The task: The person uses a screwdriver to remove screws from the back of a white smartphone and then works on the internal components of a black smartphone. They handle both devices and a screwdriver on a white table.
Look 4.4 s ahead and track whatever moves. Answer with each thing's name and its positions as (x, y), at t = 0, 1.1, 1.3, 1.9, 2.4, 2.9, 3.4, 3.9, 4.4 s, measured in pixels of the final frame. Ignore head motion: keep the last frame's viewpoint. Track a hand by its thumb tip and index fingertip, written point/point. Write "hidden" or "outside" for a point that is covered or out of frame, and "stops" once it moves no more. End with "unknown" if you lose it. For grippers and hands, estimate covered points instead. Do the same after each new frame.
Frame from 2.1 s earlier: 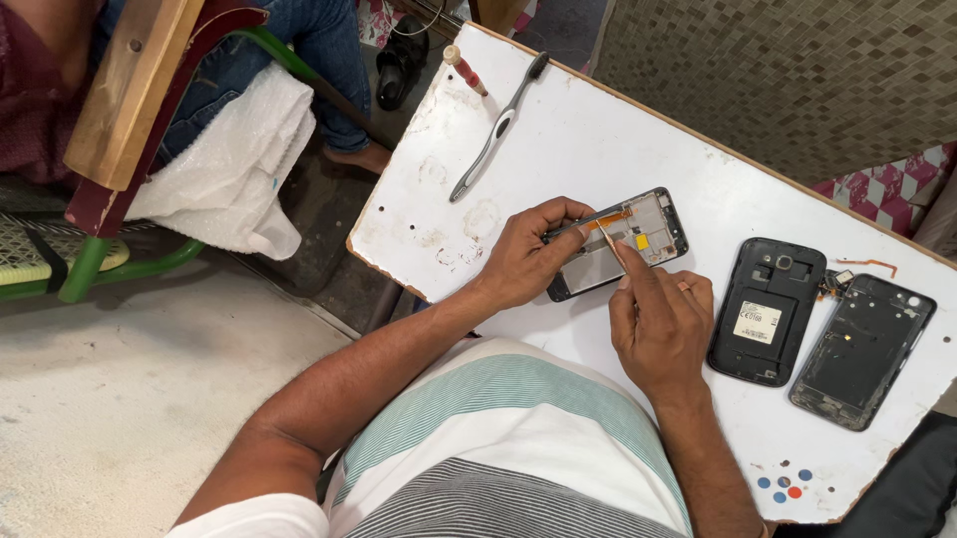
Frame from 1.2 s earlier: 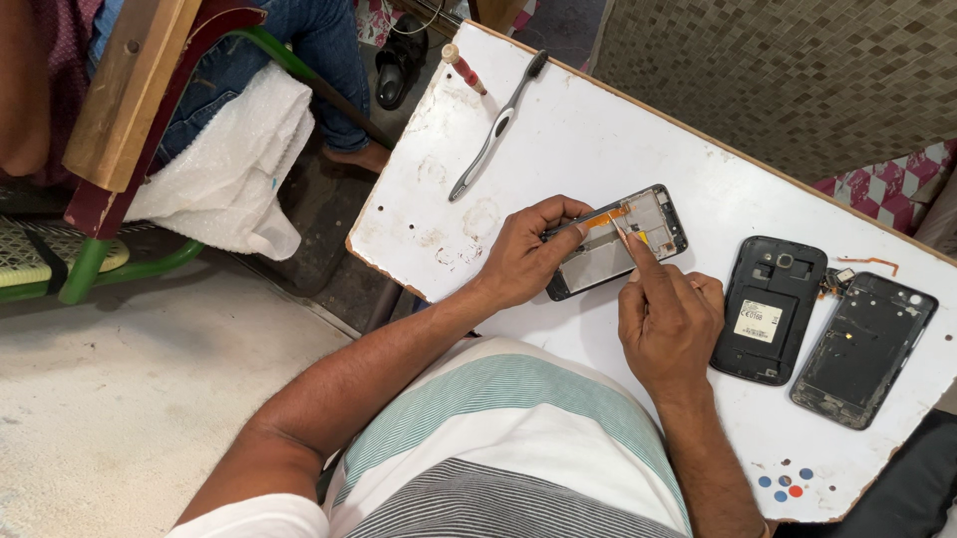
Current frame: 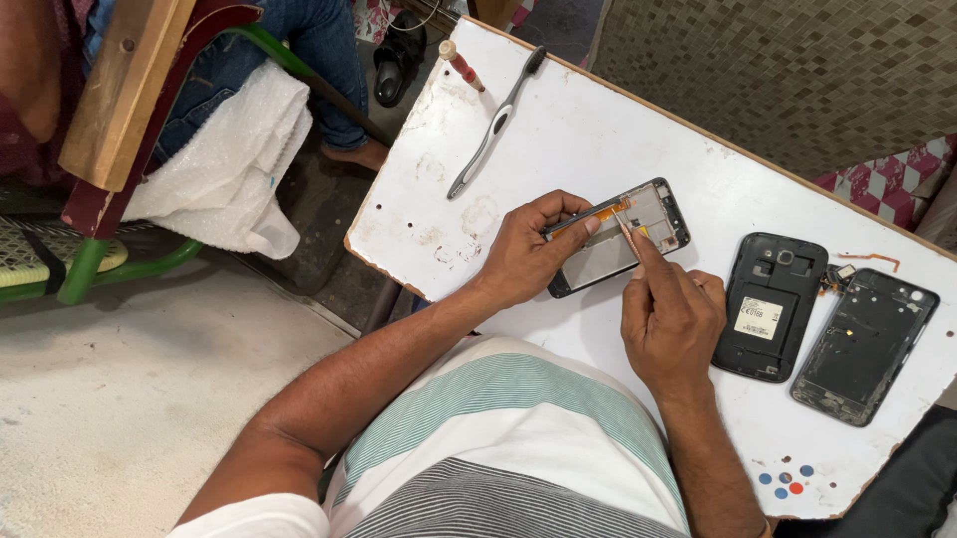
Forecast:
black smartphone frame with exposed silver interior: (618, 239) (618, 243) (618, 243) (619, 241) (619, 240) (620, 244) (639, 251) (621, 283) (616, 296)
copper precision screwdriver: (634, 247) (640, 245) (640, 245) (641, 248) (641, 249) (741, 242) (684, 275) (667, 251) (650, 255)
left hand: (594, 223)/(597, 221) (602, 232)/(596, 229) (604, 226)/(594, 234) (610, 217)/(588, 247) (609, 216)/(583, 250) (600, 222)/(580, 254) (610, 243)/(595, 267) (609, 269)/(586, 276) (616, 288)/(605, 281)
right hand: (640, 271)/(638, 236) (646, 270)/(642, 235) (646, 269)/(642, 235) (648, 273)/(644, 238) (651, 274)/(646, 241) (716, 263)/(713, 237) (663, 269)/(655, 251) (646, 272)/(643, 258) (639, 283)/(633, 270)

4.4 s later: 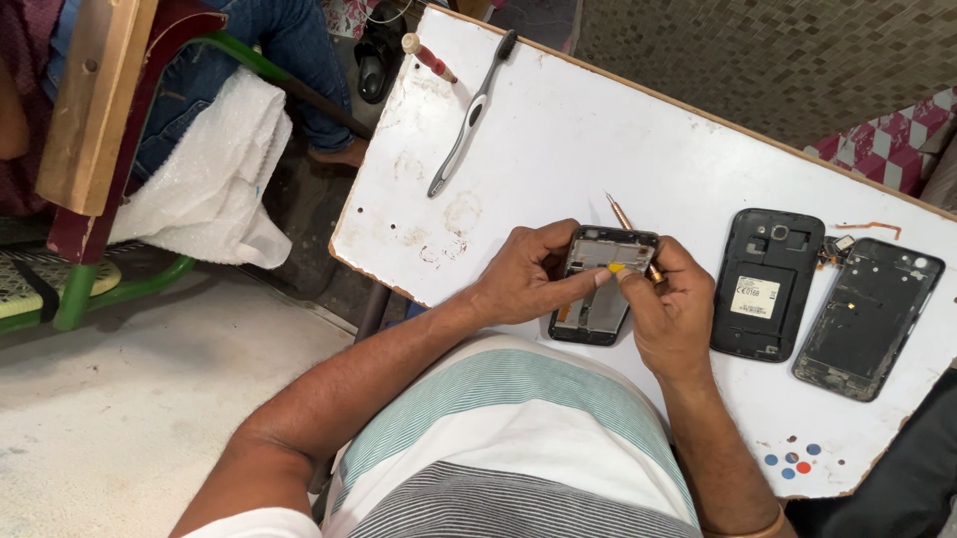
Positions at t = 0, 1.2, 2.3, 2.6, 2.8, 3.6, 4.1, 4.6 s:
black smartphone frame with exposed silver interior: (603, 285) (601, 276) (606, 280) (598, 267) (598, 265) (586, 238) stops
copper precision screwdriver: (636, 241) (636, 236) (640, 237) (648, 256) (648, 254) (642, 267) stops
left hand: (600, 277)/(590, 270) (597, 269)/(595, 261) (601, 279)/(603, 259) (591, 255)/(597, 236) (590, 250)/(596, 232) (565, 219)/(589, 208) (570, 223)/(592, 213) (573, 226)/(595, 216)
right hand: (626, 270)/(618, 257) (619, 267)/(620, 254) (624, 263)/(622, 257) (631, 256)/(621, 240) (635, 253)/(624, 233) (642, 269)/(643, 252) (637, 268)/(638, 255) (640, 269)/(640, 259)

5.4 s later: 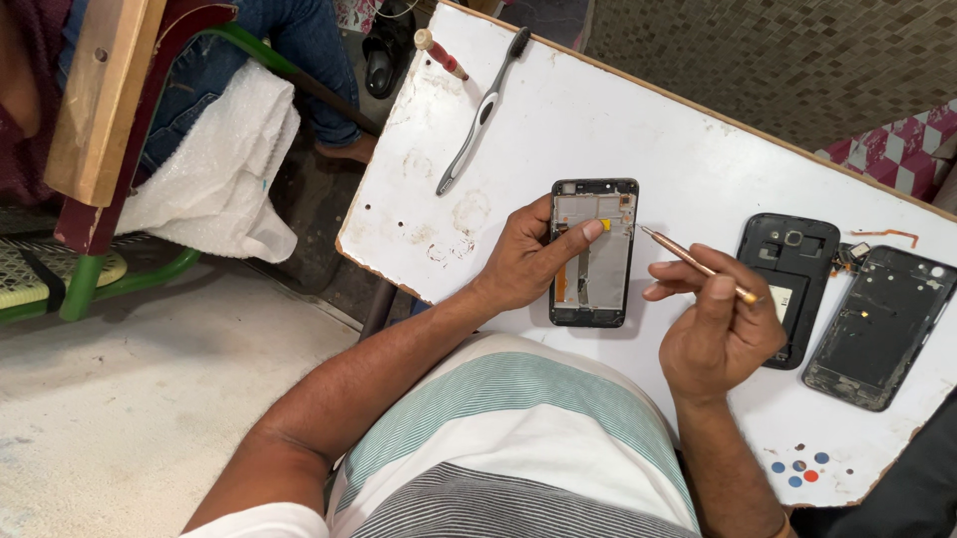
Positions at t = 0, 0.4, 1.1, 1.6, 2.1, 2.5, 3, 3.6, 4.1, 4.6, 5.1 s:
copper precision screwdriver: (698, 265) (663, 269) (694, 261) (712, 260) (702, 264) (673, 278) (695, 271) (675, 272) (677, 274) (695, 271) (674, 288)
left hand: (591, 230)/(602, 222) (589, 229)/(603, 222) (589, 238)/(601, 234) (589, 232)/(604, 226) (589, 236)/(601, 233) (590, 239)/(603, 232) (596, 240)/(602, 225) (593, 241)/(602, 200) (596, 238)/(606, 196) (593, 244)/(608, 204) (594, 250)/(613, 211)
right hand: (722, 279)/(700, 250) (660, 278)/(659, 250) (707, 262)/(686, 247) (734, 263)/(700, 252) (706, 263)/(695, 249) (658, 272)/(663, 255) (693, 269)/(687, 252) (663, 270)/(664, 251) (661, 272)/(666, 250) (690, 272)/(684, 251) (658, 283)/(664, 262)

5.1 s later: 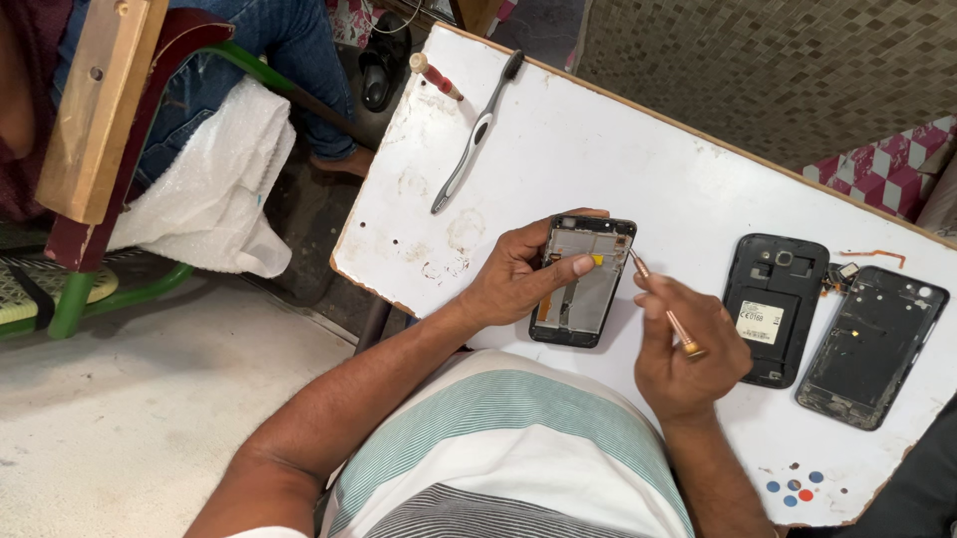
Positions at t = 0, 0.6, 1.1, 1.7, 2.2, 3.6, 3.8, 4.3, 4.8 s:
copper precision screwdriver: (664, 303) (646, 299) (682, 279) (717, 287) (690, 294) (693, 293) (699, 291) (709, 273) (724, 277)
left hand: (584, 265)/(603, 226) (580, 255)/(593, 240) (576, 257)/(589, 245) (586, 268)/(596, 262) (586, 277)/(588, 274) (586, 281)/(589, 269) (587, 282)/(590, 270) (593, 294)/(594, 286) (583, 247)/(589, 206)
right hand: (648, 298)/(654, 278) (629, 294)/(641, 275) (681, 281)/(668, 260) (738, 283)/(703, 281) (685, 283)/(672, 278) (684, 282)/(673, 277) (693, 277)/(677, 279) (706, 258)/(680, 276) (715, 267)/(701, 270)

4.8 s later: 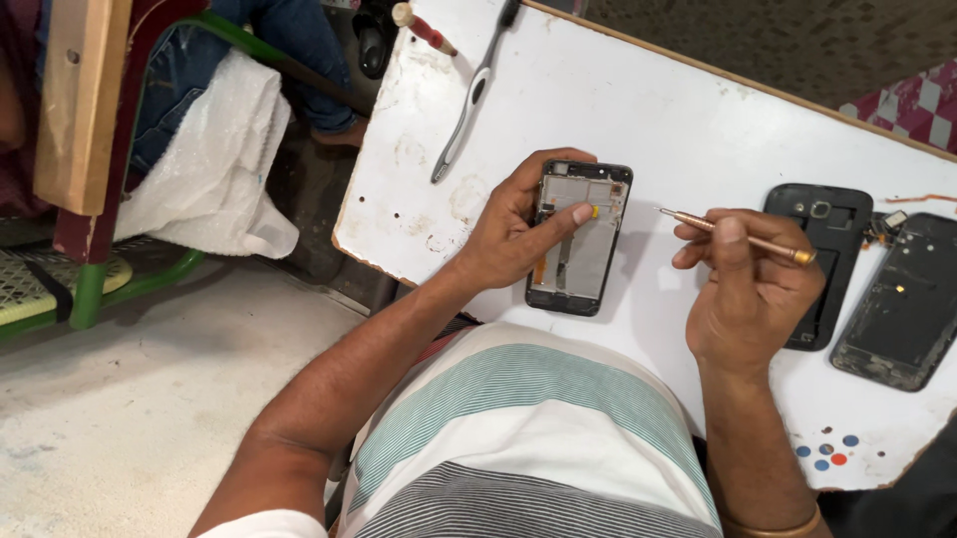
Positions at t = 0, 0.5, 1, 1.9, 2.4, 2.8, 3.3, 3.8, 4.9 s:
black smartphone frame with exposed silver interior: (577, 238) (571, 236) (575, 239) (577, 239) (578, 241) (576, 239) (591, 242) (605, 274) (601, 286)
copper precision screwdriver: (737, 235) (665, 250) (646, 250) (650, 249) (647, 252) (636, 252) (692, 242) hidden (716, 321)
left hand: (583, 213)/(588, 167) (576, 207)/(573, 148) (585, 210)/(582, 157) (586, 210)/(585, 153) (586, 210)/(586, 156) (583, 210)/(582, 157) (601, 225)/(595, 158) (630, 300)/(644, 234) (617, 349)/(642, 254)
right hand: (727, 224)/(712, 229) (644, 237)/(654, 225) (629, 240)/(637, 224) (631, 240)/(636, 221) (632, 242)/(634, 225) (622, 241)/(628, 226) (664, 242)/(663, 226) (801, 383)/(881, 326) (656, 325)/(689, 298)

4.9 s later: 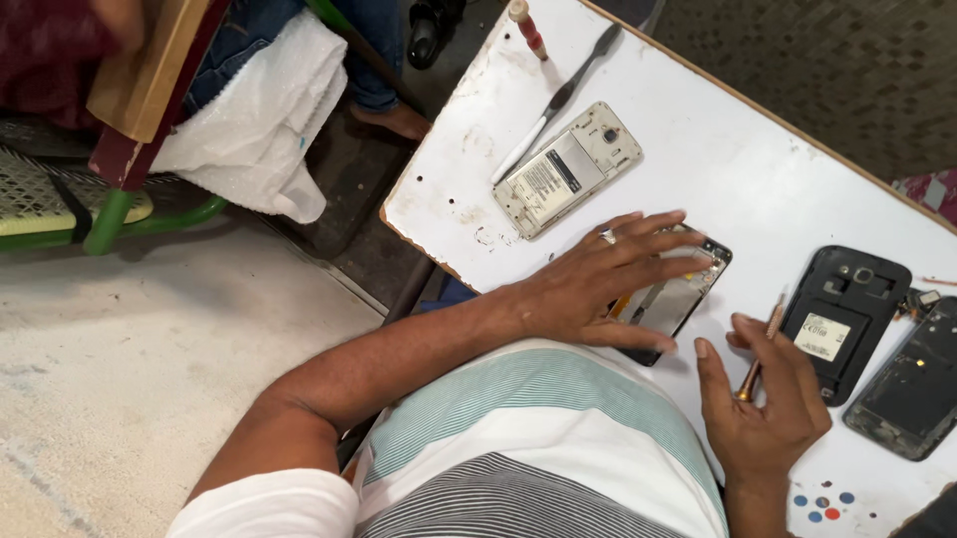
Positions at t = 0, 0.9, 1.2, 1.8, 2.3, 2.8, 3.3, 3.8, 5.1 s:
black smartphone frame with exposed silver interior: (667, 294) (690, 289) (738, 272) (760, 254) stops
copper precision screwdriver: (763, 348) (666, 299) (719, 303) (695, 299) (728, 188) (718, 204) (719, 203) (716, 204) (704, 208)
white smartphone without back cover: (568, 170) (549, 173) (580, 182) (617, 195) (658, 175) (667, 170) (669, 174) (663, 182) (651, 159)
black and white toothbrush: (558, 103) (558, 103) (544, 96) (550, 93) (532, 87) stops
left hand: (665, 359)/(706, 271) (552, 239)/(542, 184) (569, 252)/(566, 164) (595, 254)/(581, 197) (617, 214)/(635, 197) (624, 215)/(643, 195) (612, 199)/(647, 202) (607, 191)/(643, 214) (605, 188)/(640, 176)
right hand: (699, 344)/(739, 322) (613, 329)/(641, 289) (663, 321)/(690, 292) (651, 312)/(670, 286) (695, 210)/(724, 161) (693, 210)/(709, 166) (698, 211)/(708, 167) (698, 211)/(705, 169) (684, 218)/(689, 181)

